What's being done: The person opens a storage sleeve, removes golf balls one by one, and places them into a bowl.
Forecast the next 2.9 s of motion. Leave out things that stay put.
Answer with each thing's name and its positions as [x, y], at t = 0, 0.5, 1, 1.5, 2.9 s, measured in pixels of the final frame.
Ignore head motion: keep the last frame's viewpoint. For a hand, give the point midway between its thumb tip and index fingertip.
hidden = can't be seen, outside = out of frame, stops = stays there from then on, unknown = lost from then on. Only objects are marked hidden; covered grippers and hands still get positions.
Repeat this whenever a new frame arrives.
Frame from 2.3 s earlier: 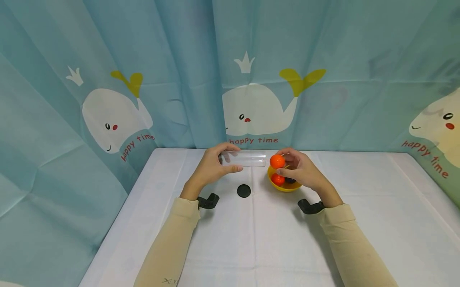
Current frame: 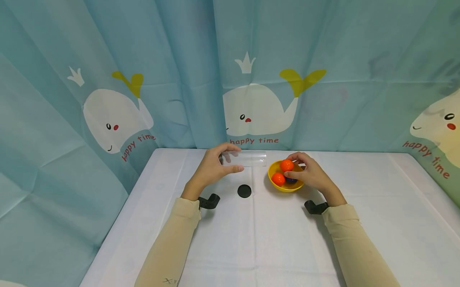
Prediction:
clear plastic tube: [243, 159] [243, 157] [242, 156] [239, 148] [230, 163]
right hand: [287, 167] [286, 166] [287, 165] [290, 161] [293, 156]

